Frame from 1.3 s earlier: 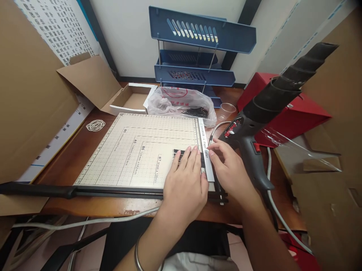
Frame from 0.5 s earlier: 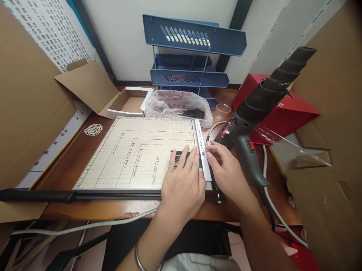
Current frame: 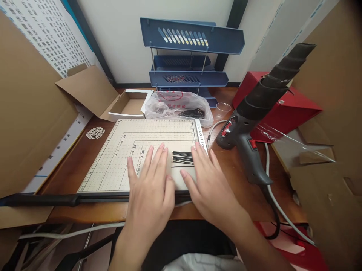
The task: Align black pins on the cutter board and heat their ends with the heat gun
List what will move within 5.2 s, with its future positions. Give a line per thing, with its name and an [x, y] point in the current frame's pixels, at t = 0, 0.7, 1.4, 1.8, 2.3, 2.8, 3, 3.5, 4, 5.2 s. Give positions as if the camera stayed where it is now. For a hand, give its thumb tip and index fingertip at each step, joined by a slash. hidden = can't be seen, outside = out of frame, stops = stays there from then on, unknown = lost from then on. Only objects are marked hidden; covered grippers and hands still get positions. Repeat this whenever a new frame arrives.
bunch of black pins: [184, 158] [181, 157] [182, 158] [181, 159] [180, 158] [181, 158] [182, 158] [180, 158] [181, 158] [192, 160]
left hand: [166, 175]/[170, 148] [173, 152]/[176, 150] [178, 153]/[180, 155] [178, 162]/[183, 155] [180, 162]/[182, 156] [177, 171]/[179, 155] [178, 175]/[181, 159] [177, 180]/[173, 161] [176, 176]/[173, 161] [183, 175]/[183, 153]
right hand: [185, 170]/[191, 147] [177, 171]/[186, 151] [177, 172]/[186, 151] [179, 171]/[186, 150] [181, 172]/[185, 151] [179, 173]/[185, 151] [179, 174]/[185, 152] [180, 174]/[185, 152] [180, 173]/[185, 152] [206, 168]/[205, 141]

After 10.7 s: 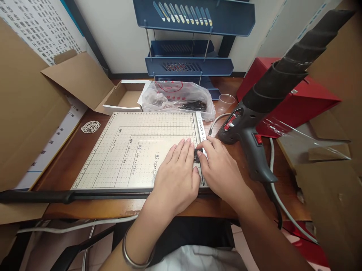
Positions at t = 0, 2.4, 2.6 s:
bunch of black pins: [196, 156] [187, 156] [187, 156]
right hand: [202, 152]/[197, 152] [245, 144]/[259, 122] [296, 110]/[246, 116]

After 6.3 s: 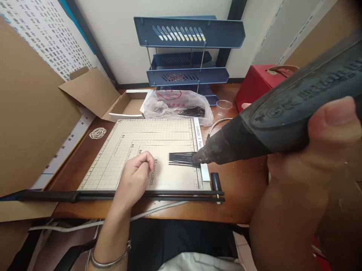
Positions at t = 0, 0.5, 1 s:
left hand: [148, 169]/[149, 171] [149, 162]/[154, 160] [148, 159]/[150, 164]

